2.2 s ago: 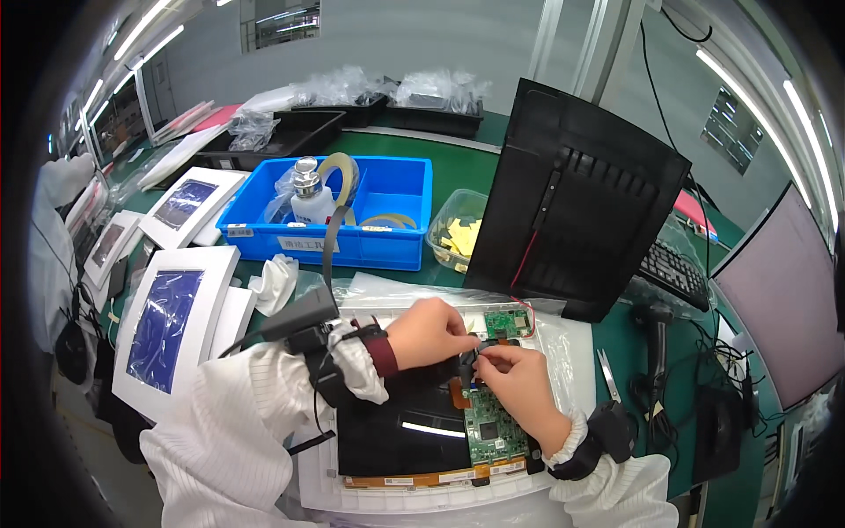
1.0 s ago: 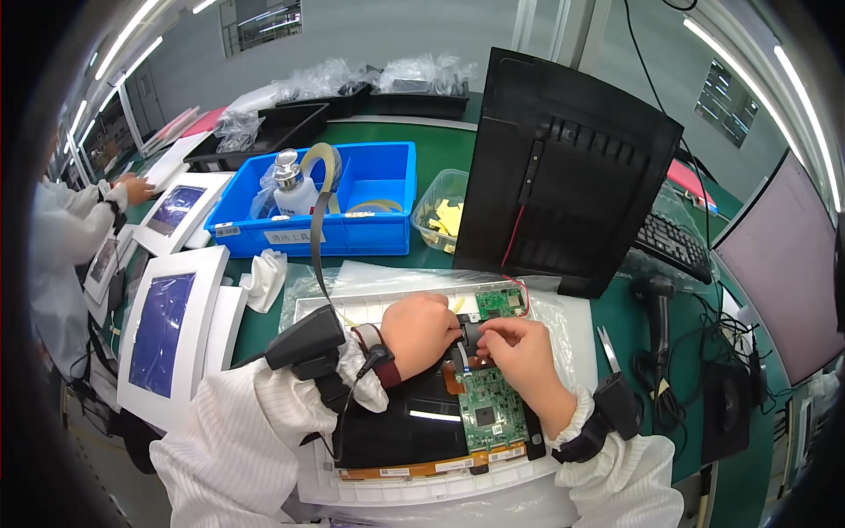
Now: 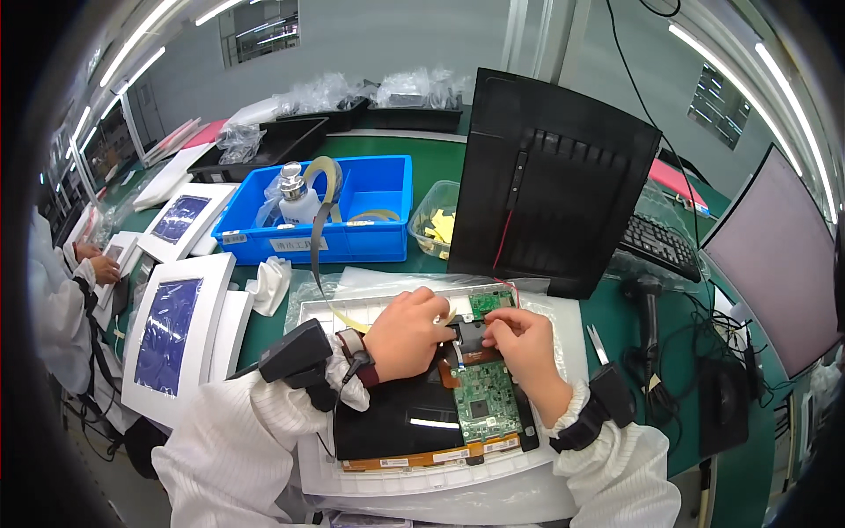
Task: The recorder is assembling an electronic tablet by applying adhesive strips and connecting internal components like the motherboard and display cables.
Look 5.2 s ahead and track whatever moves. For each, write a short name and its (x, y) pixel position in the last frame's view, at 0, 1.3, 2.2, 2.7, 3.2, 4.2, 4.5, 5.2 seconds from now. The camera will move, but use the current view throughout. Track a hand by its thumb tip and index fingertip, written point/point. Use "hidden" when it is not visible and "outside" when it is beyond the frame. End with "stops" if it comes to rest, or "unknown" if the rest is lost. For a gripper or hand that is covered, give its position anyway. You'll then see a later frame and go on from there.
black-handled scissors: (602, 356) (611, 366) (505, 428) (497, 434) (496, 435) (497, 431) (494, 438) (603, 363)
long black tape strip with yellow backing: (327, 304) (325, 333) (327, 326) (331, 325) (333, 325) (329, 325) (342, 331) (342, 331)
small black tape piece: hidden hidden hidden hidden (463, 393) (475, 392) (447, 409) (475, 410)
left hand: (434, 341)/(453, 329) (461, 401)/(470, 394) (447, 402)/(452, 397) (446, 402)/(451, 401) (446, 400)/(446, 407) (431, 377)/(432, 378) (437, 410)/(436, 401) (457, 420)/(460, 411)
right hand: (496, 323)/(487, 319) (625, 397)/(630, 375) (501, 471)/(506, 424) (502, 469)/(500, 429) (503, 464)/(498, 427) (515, 458)/(505, 426) (518, 462)/(510, 428) (608, 392)/(618, 374)

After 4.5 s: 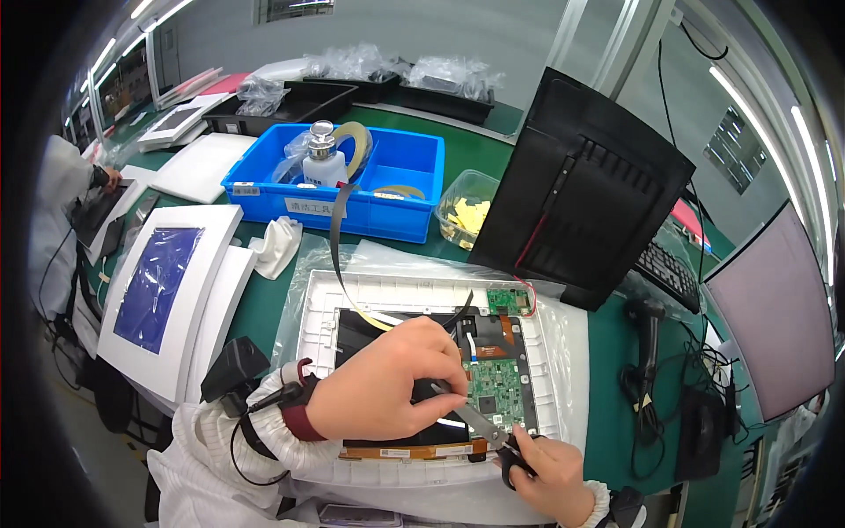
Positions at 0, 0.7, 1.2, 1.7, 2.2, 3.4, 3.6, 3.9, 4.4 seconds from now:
black-handled scissors: (496, 437) (600, 377) stops
small black tape piece: (469, 403) (488, 406) (500, 420) (493, 410) stops
left hand: (458, 403)/(459, 393) (471, 415)/(473, 406) (492, 424)/(491, 423) (480, 415)/(487, 411) (479, 423)/(493, 411) (475, 421)/(484, 413) stops
right hand: (516, 463)/(515, 429) (601, 405)/(612, 389) (511, 448)/(510, 431) (489, 425)/(494, 412) (492, 425)/(491, 420) stops

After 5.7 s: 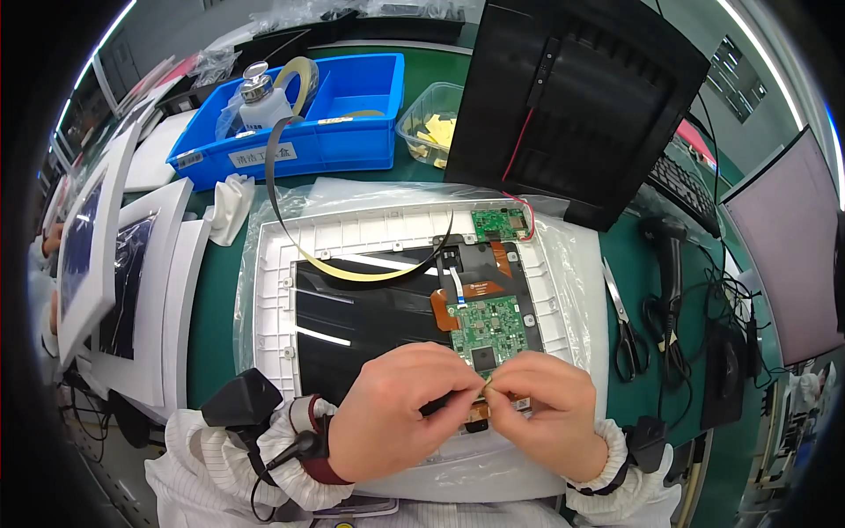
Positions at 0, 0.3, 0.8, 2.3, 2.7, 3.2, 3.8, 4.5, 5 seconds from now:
small black tape piece: (487, 383) (489, 383) (489, 382) (519, 343) (553, 307) (539, 349) (498, 367) (477, 334) (487, 321)
left hand: (469, 396)/(473, 385) (471, 396)/(475, 381) (473, 390)/(473, 378) (417, 120)/(422, 122) (486, 168)/(476, 173) (504, 376)/(512, 351) (466, 377)/(487, 350) (446, 344)/(472, 324) (432, 329)/(458, 309)
right hand: (489, 397)/(492, 387) (489, 396)/(492, 387) (487, 392)/(491, 382) (520, 344)/(515, 341) (557, 312)/(553, 315) (537, 361)/(548, 354) (527, 371)/(533, 354) (498, 315)/(494, 311) (494, 323)/(498, 318)

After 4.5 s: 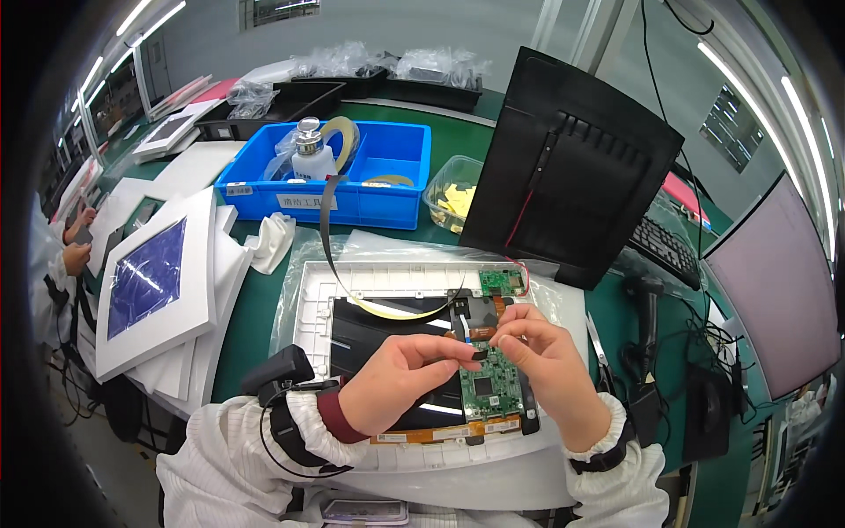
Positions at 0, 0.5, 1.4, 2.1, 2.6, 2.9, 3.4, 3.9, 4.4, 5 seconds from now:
black-handled scissors: (601, 356) (601, 356) (601, 356) (601, 356) (601, 356) (601, 356) (601, 356) (604, 363) (607, 373) (502, 462)
long black tape strip with yellow backing: (354, 300) (354, 300) (354, 300) (354, 300) (354, 300) (354, 300) (329, 274) (341, 294) (343, 303) (347, 303)
small black tape piece: (481, 355) (487, 346) (465, 338) stops
left hand: (456, 366)/(476, 353) (445, 356)/(465, 343) (436, 360)/(457, 354) (439, 366)/(462, 350) (435, 368)/(467, 347) (428, 346)/(450, 339) (442, 287)/(439, 285) (462, 341)/(465, 335) (459, 396)/(466, 387) (466, 417)/(472, 414)
right hand: (496, 346)/(493, 344) (493, 352)/(496, 349) (474, 340)/(481, 338) (478, 341)/(485, 339) (496, 347)/(488, 333) (497, 367)/(480, 348) (612, 361)/(613, 351) (611, 399)/(617, 370) (587, 423)/(592, 386) (498, 493)/(502, 452)

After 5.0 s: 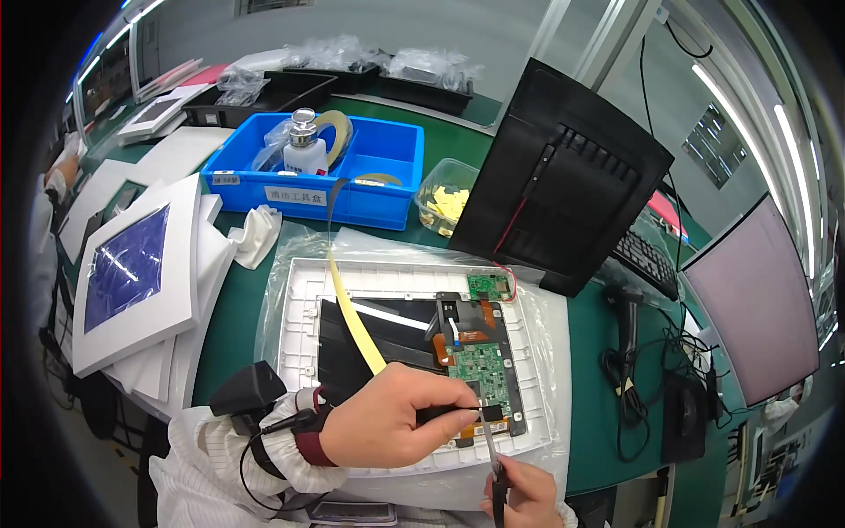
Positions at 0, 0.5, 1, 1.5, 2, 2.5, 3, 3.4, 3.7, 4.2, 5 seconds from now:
black-handled scissors: (495, 465) (488, 461) (486, 458) (485, 455) (483, 446) (492, 448) (576, 366) stops
long black tape strip with yellow backing: (346, 305) (345, 305) (345, 304) (347, 302) (327, 309) stops
small black tape piece: hidden hidden hidden (488, 407) (476, 390) (478, 391) (484, 397) (479, 402) (476, 400) (473, 404) (475, 394)
left hand: (465, 421)/(470, 418) (466, 421)/(464, 420) (464, 418)/(454, 425) (464, 416)/(452, 423) (453, 392)/(448, 386) (466, 391)/(464, 383) (471, 401)/(471, 398) (466, 412)/(469, 410) (464, 415)/(471, 406) (462, 405)/(464, 393) (457, 409)/(467, 396)
right hand: (490, 495)/(493, 455) (480, 491)/(485, 453) (479, 491)/(482, 455) (477, 490)/(478, 453) (495, 479)/(498, 443) (512, 475)/(522, 435) (585, 395)/(594, 379) (480, 422)/(489, 411) (479, 413)/(487, 402) (478, 411)/(473, 405) (472, 413)/(469, 403)

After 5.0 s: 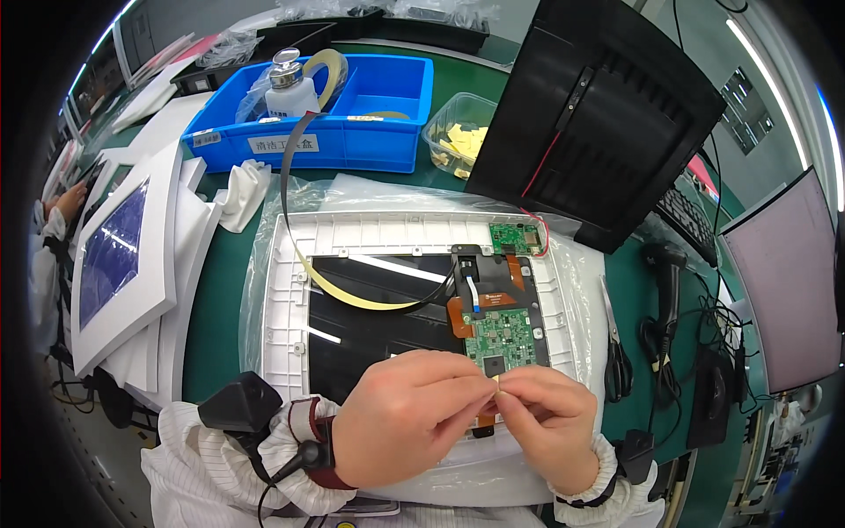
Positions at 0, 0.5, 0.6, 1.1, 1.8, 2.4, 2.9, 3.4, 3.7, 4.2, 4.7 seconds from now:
small black tape piece: (498, 380) (498, 380) (496, 383) (502, 386) (516, 381) (508, 378) (497, 423) (549, 438) (558, 418) (485, 322) (472, 323)
right hand: (493, 401)/(490, 389) (492, 401)/(492, 388) (493, 400)/(493, 390) (495, 406)/(499, 394) (519, 389)/(513, 380) (522, 376)/(517, 372) (506, 439)/(513, 431) (590, 444)/(585, 428) (580, 421)/(578, 407) (501, 323)/(505, 320) (487, 320)/(491, 309)

